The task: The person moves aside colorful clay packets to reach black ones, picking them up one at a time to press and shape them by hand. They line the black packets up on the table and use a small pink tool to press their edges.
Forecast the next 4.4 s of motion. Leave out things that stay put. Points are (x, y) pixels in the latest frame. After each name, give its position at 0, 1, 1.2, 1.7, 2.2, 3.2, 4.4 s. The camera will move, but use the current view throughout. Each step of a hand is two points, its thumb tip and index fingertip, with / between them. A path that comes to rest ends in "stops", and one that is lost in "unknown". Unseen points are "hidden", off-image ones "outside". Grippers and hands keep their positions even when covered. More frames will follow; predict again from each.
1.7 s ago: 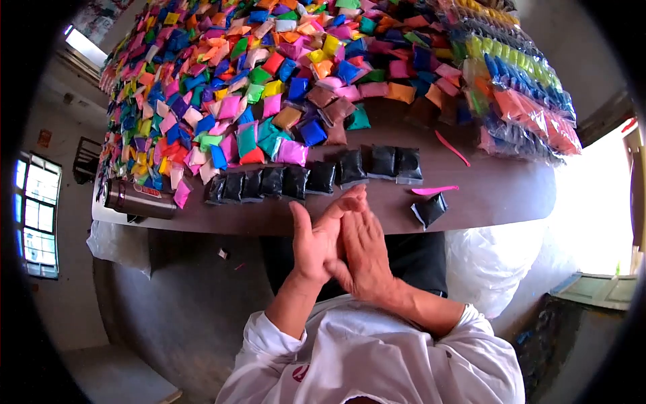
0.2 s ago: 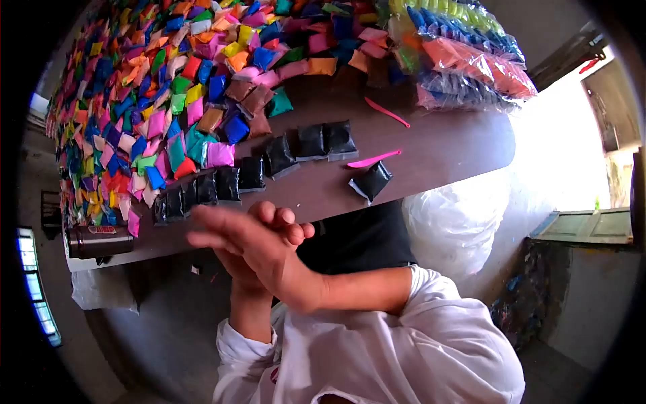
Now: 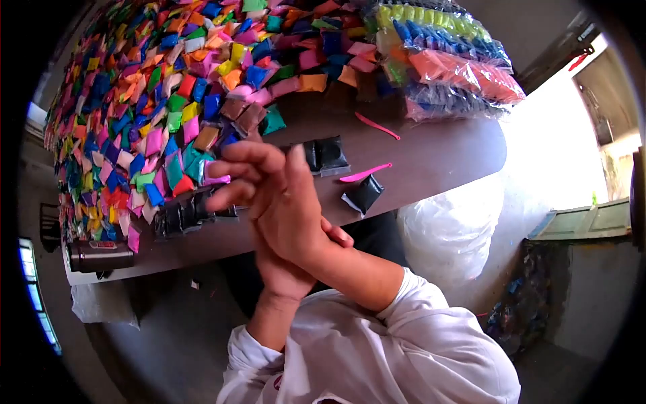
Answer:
black clay packet: (363, 194) (328, 254) (327, 257) (328, 259) (336, 259) (329, 257) (316, 245)
small pink plastic tool: (364, 174) (364, 174) (364, 174) (364, 174) (364, 174) (364, 174) (423, 148)
left hand: (263, 216)/(321, 214) (329, 269)/(336, 270) (330, 272)/(333, 270) (329, 276)/(333, 275) (332, 278)/(337, 283) (317, 270)/(329, 268) (300, 259)/(320, 274)
right hand: (298, 149)/(229, 151) (322, 258)/(319, 246) (317, 259)/(315, 256) (321, 262)/(324, 257) (316, 271)/(330, 273) (317, 262)/(321, 274) (421, 150)/(426, 149)

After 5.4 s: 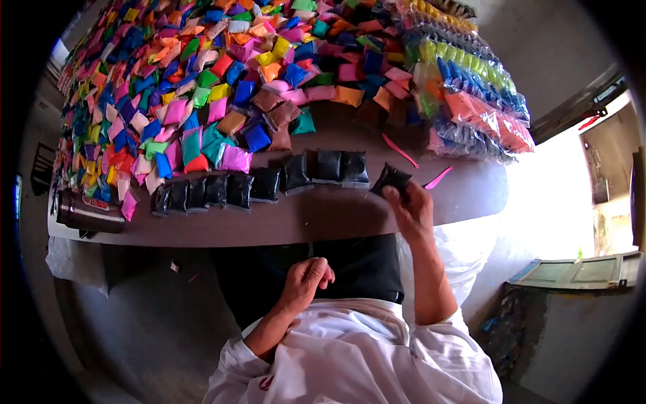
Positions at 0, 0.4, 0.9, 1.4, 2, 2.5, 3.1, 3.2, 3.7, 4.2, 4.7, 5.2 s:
black clay packet: (392, 182) (380, 167) stops
left hand: (323, 261)/(330, 278) (305, 254)/(311, 269) (296, 250)/(302, 264) (295, 249)/(300, 260) (291, 248)/(298, 259) (291, 248)/(299, 263) (293, 245)/(299, 259) (290, 245)/(298, 260) (291, 242)/(304, 254) (298, 246)/(307, 257) (275, 245)/(285, 255) (278, 239)/(290, 245)
right hand: (389, 190)/(389, 188) (385, 171)/(396, 157) (397, 194)/(401, 179) (353, 177)/(359, 154) (290, 190)/(285, 161) (240, 206)/(235, 173) (198, 210)/(187, 184) (198, 213)/(189, 187) (170, 227)/(157, 204) (174, 229)/(168, 214) (177, 227)/(173, 215) (179, 224)/(174, 213)

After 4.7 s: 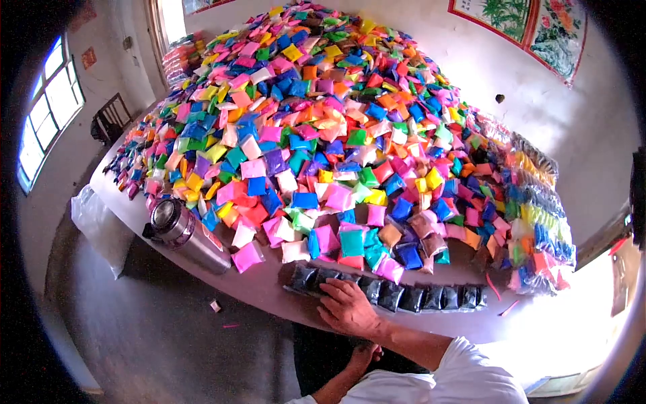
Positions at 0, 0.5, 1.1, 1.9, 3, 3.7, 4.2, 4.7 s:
black clay packet: hidden hidden hidden hidden hidden (372, 161) (384, 161) (440, 233)
left hand: (377, 339)/(380, 348) (384, 336)/(389, 342) (327, 335)/(332, 346) (273, 259)/(268, 265) (275, 259)/(270, 266) (277, 259)/(272, 267) (275, 259)/(271, 267) (265, 271)/(264, 280)
right hand: (323, 310)/(324, 299) (325, 307)/(325, 296) (331, 311)/(330, 301) (332, 307)/(329, 290) (379, 173)/(371, 170) (374, 165)/(373, 159) (392, 159)/(388, 161) (442, 229)/(442, 233)

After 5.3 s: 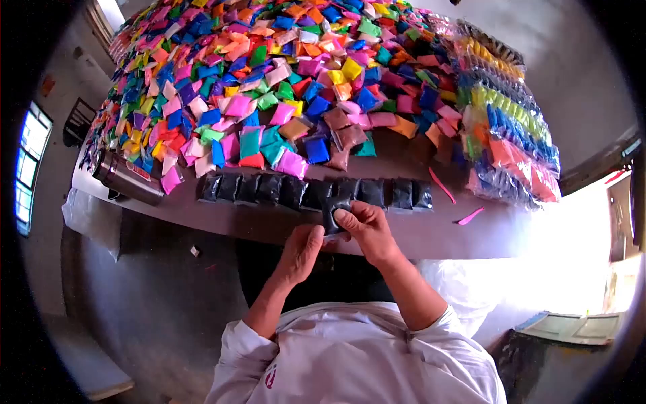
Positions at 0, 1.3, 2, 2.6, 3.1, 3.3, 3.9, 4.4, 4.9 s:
small pink plastic tool: (469, 216) (469, 216) (471, 219) (453, 223) (444, 227) (437, 230) (404, 246) (405, 240) (390, 241)
black clay packet: (336, 216) (344, 239) (366, 268) (363, 262) (366, 260) (365, 260) (372, 258) stops
left hand: (319, 230)/(324, 234) (336, 247)/(332, 238) (356, 274)/(354, 286) (350, 265)/(353, 282) (353, 267)/(354, 281) (353, 266)/(354, 280) (363, 265)/(361, 277) (361, 261)/(361, 273) (361, 261)/(362, 272)
right hand: (339, 212)/(337, 221) (363, 240)/(361, 237) (474, 226)/(475, 217) (457, 231)/(460, 228) (452, 232)/(453, 230) (442, 235)/(445, 231) (408, 254)/(411, 252) (406, 247)/(411, 250) (399, 244)/(406, 248)

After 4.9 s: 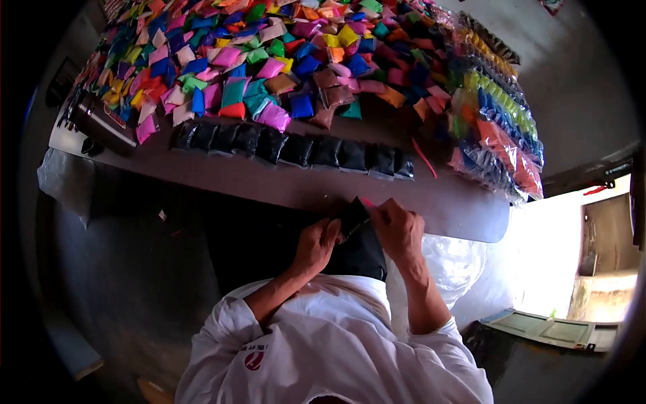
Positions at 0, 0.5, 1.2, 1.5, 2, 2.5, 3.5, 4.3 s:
small pink plastic tool: (369, 205) (359, 205) (360, 208) (375, 206) (379, 202) (359, 201) (356, 203) (350, 199)
black clay packet: (352, 217) (349, 218) (348, 217) (350, 217) (345, 215) (343, 221) (332, 204) (335, 207)
left hand: (337, 222)/(337, 236) (344, 222)/(342, 231) (332, 222)/(334, 233) (336, 220)/(335, 233) (333, 218)/(333, 233) (342, 231)/(337, 235) (323, 213)/(331, 235) (329, 220)/(332, 240)
right hand: (379, 208)/(386, 213) (368, 206)/(376, 210) (375, 212)/(379, 214) (380, 214)/(386, 216) (382, 208)/(387, 209) (352, 208)/(358, 207) (363, 208)/(369, 209) (363, 201)/(370, 205)

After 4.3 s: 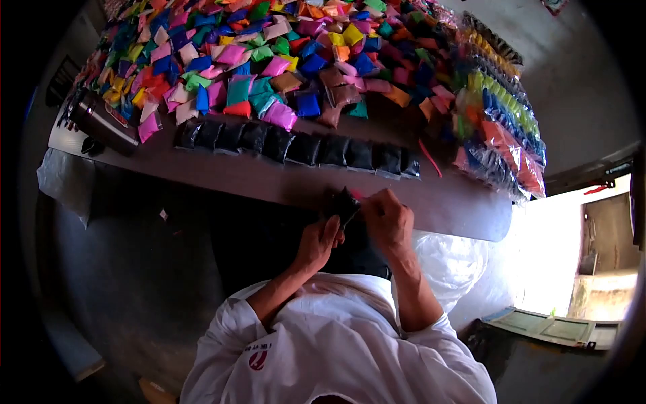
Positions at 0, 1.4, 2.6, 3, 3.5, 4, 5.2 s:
small pink plastic tool: (360, 198) (345, 213) (349, 207) (448, 192) (464, 196) stops
black clay packet: (343, 206) (348, 204) (348, 204) (350, 209) (366, 220) (442, 187) (404, 163)
left hand: (337, 219)/(339, 239) (339, 218)/(343, 237) (339, 214)/(338, 238) (339, 220)/(337, 244) (359, 228)/(357, 250) (371, 247)/(362, 261) (266, 225)/(272, 241)
right hand: (371, 200)/(378, 204) (354, 217)/(363, 216) (358, 211)/(368, 213) (455, 198)/(458, 199) (384, 221)/(385, 221) (447, 191)/(453, 177) (396, 165)/(402, 146)

